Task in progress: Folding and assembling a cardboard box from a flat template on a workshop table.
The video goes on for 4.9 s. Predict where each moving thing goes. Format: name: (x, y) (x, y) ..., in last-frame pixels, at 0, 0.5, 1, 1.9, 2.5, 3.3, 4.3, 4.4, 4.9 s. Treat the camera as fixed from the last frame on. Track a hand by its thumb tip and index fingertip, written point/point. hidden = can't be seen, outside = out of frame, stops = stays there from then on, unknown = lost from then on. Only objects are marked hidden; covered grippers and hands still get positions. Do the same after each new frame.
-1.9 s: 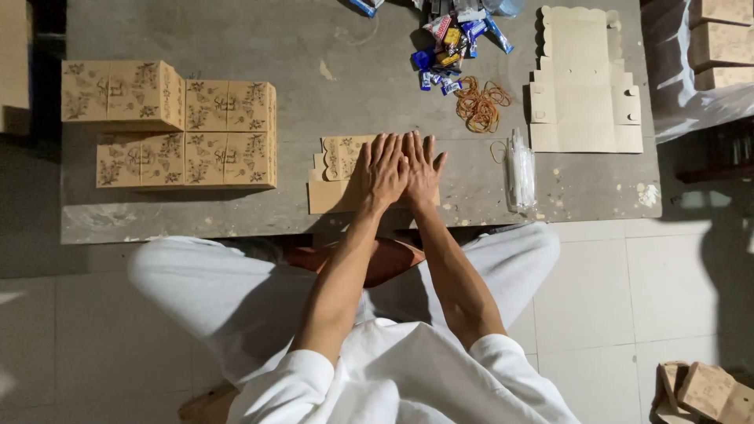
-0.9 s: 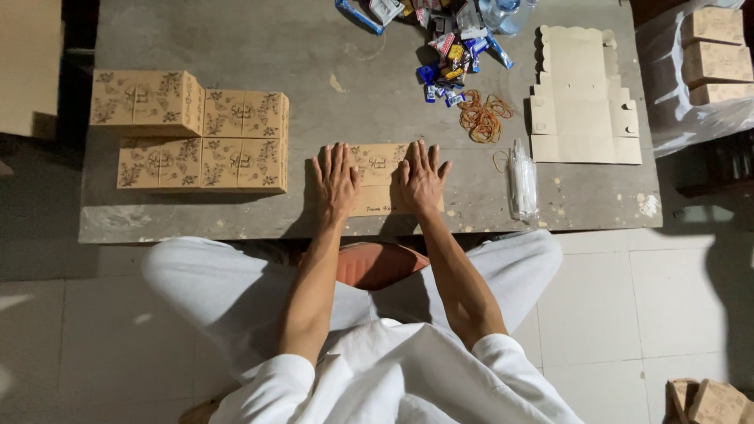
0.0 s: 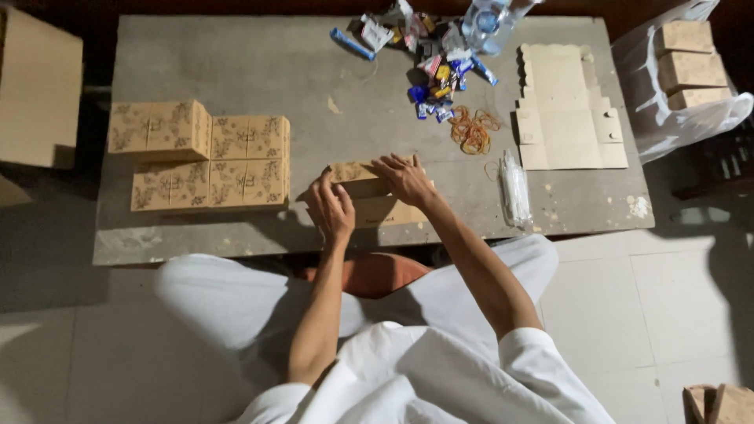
brown cardboard box template with floral print: (375, 193) (379, 176) (380, 190) stops
left hand: (340, 185)/(329, 170) (387, 206)/(386, 200) (400, 236)/(391, 209) (403, 257)/(387, 240) (406, 251)/(383, 235) (384, 179)/(373, 158) (383, 190)/(369, 159) (382, 192)/(369, 159) (382, 180)/(371, 158)
right hand: (385, 180)/(370, 161) (390, 145)/(376, 136) (398, 157)/(380, 144) (397, 218)/(384, 198) (385, 224)/(387, 198) (384, 222)/(389, 197) (359, 173)/(368, 154) (359, 172)/(369, 153) (397, 168)/(401, 153)

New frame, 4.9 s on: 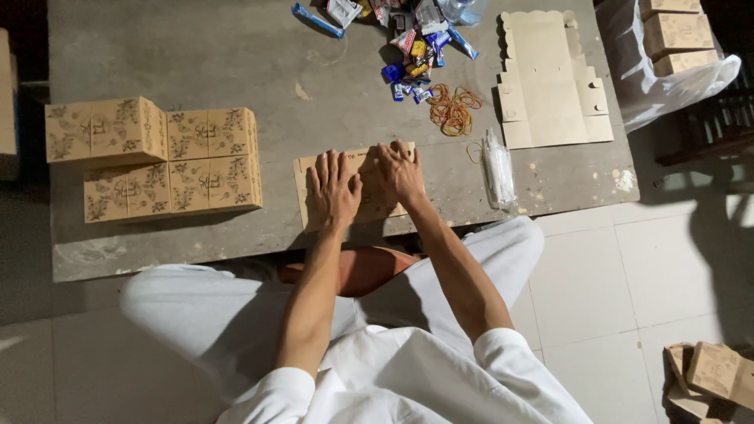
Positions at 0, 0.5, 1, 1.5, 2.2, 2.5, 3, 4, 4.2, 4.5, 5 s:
brown cardboard box template with floral print: (360, 185) (365, 186) (363, 187) (360, 187) (357, 187) (357, 187) (358, 190) (362, 193) (358, 179) (354, 169) (353, 165)
left hand: (358, 175)/(345, 153) (359, 177)/(344, 155) (398, 172)/(396, 151) (381, 176)/(375, 152) (327, 184)/(313, 158) (323, 183)/(302, 161) (317, 184)/(298, 162) (315, 228)/(307, 204) (316, 231)/(307, 225) (314, 227)/(308, 201) (388, 214)/(370, 192)
right hand: (373, 161)/(378, 144) (392, 169)/(398, 143) (393, 175)/(393, 147) (388, 168)/(394, 145) (388, 169)/(393, 145) (389, 168)/(394, 145) (389, 175)/(397, 149) (389, 179)/(385, 175) (395, 126)/(399, 99) (404, 182)/(412, 167) (424, 207)/(431, 200)

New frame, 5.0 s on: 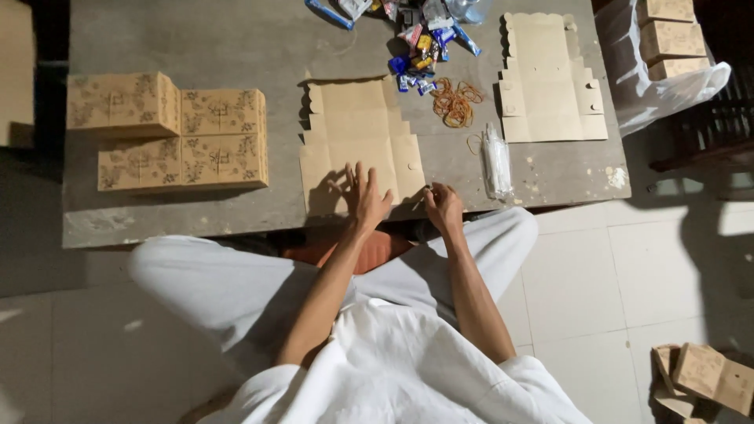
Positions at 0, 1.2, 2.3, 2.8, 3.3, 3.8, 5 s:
left hand: (391, 194)/(374, 172) (396, 195)/(376, 177) (376, 194)/(375, 173) (380, 174)/(379, 158) (380, 196)/(393, 177) (387, 200)/(389, 178) (386, 201)/(391, 179)
right hand: (425, 190)/(432, 185) (415, 191)/(417, 190) (397, 191)/(398, 188) (398, 194)/(397, 187) (395, 194)/(394, 180) (396, 209)/(394, 206) (391, 199)/(397, 179)

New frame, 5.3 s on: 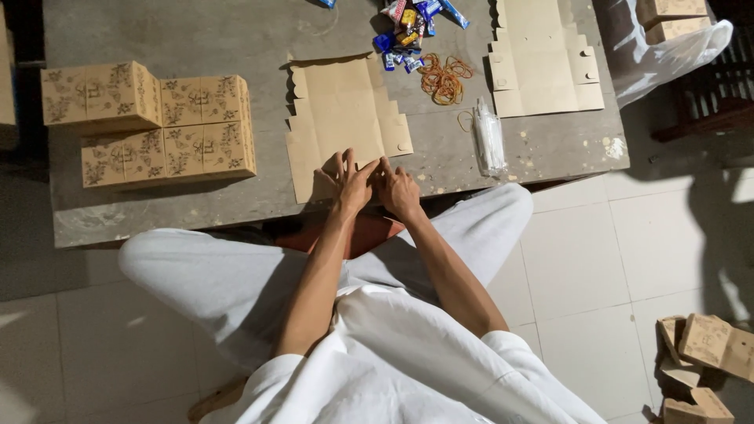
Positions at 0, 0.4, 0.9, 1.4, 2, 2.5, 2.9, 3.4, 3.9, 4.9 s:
left hand: (372, 187)/(379, 162) (375, 186)/(378, 163) (376, 184)/(376, 162) (376, 185)/(376, 163) (375, 186)/(376, 164) (374, 185)/(377, 164) (370, 188)/(377, 164) (375, 185)/(376, 163) (358, 191)/(367, 162) (324, 202)/(298, 186)
right hand: (377, 178)/(383, 158) (377, 183)/(382, 167) (382, 200)/(385, 188) (379, 197)/(386, 184) (378, 197)/(386, 179) (377, 182)/(383, 167) (378, 177)/(381, 159) (379, 194)/(381, 182) (364, 171)/(367, 175) (352, 173)/(361, 168)

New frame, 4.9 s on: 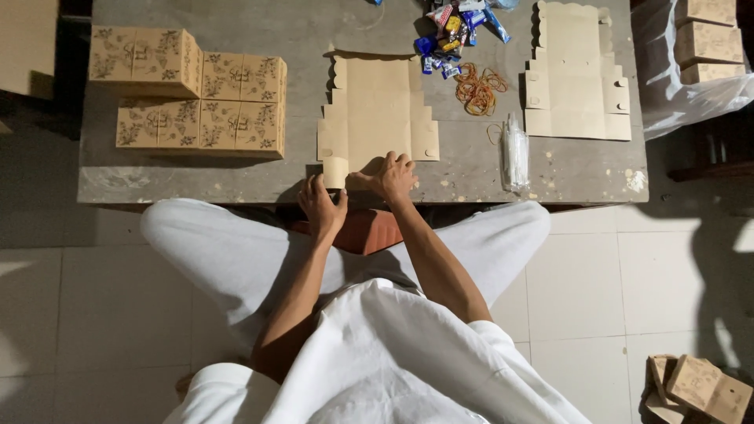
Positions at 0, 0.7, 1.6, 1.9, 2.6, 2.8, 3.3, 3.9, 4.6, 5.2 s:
left hand: (344, 193)/(321, 174) (350, 195)/(350, 182) (350, 188)/(349, 182) (350, 182)/(347, 182) (355, 215)/(350, 204) (357, 216)/(352, 204) (350, 205)/(349, 183) (353, 182)/(347, 163) (352, 208)/(348, 208) (353, 202)/(348, 185)
right hand: (377, 168)/(387, 165) (365, 146)/(381, 162) (367, 177)/(364, 168) (363, 178)/(363, 170) (359, 181)/(363, 165) (359, 182)/(362, 163) (359, 181)/(361, 163) (369, 186)/(362, 163) (356, 181)/(362, 162) (356, 183)/(362, 163)

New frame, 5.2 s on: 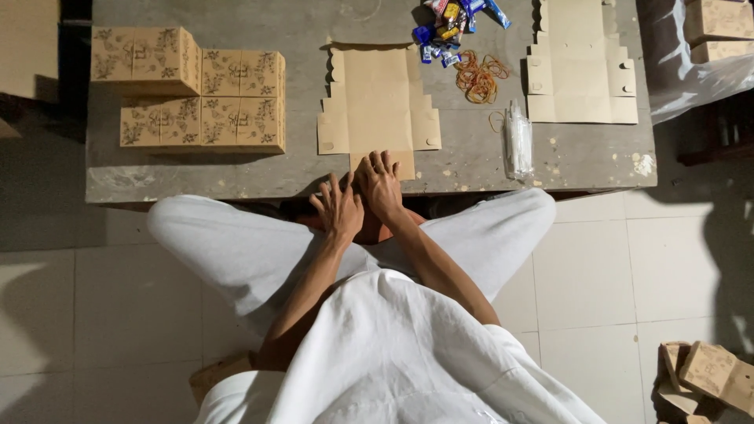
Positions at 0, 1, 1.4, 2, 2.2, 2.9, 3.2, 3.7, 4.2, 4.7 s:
left hand: (355, 196)/(350, 179) (332, 168)/(333, 156) (335, 164)/(336, 152) (342, 181)/(348, 160) (343, 180)/(350, 158) (354, 191)/(352, 163) (362, 183)/(352, 154) (358, 177)/(349, 151) (349, 159)/(348, 140) (349, 141)/(348, 125)
right hand: (358, 176)/(364, 157) (361, 170)/(356, 152) (364, 169)/(356, 152) (367, 170)/(375, 133) (362, 172)/(372, 134) (368, 170)/(364, 146) (364, 170)/(355, 144) stops

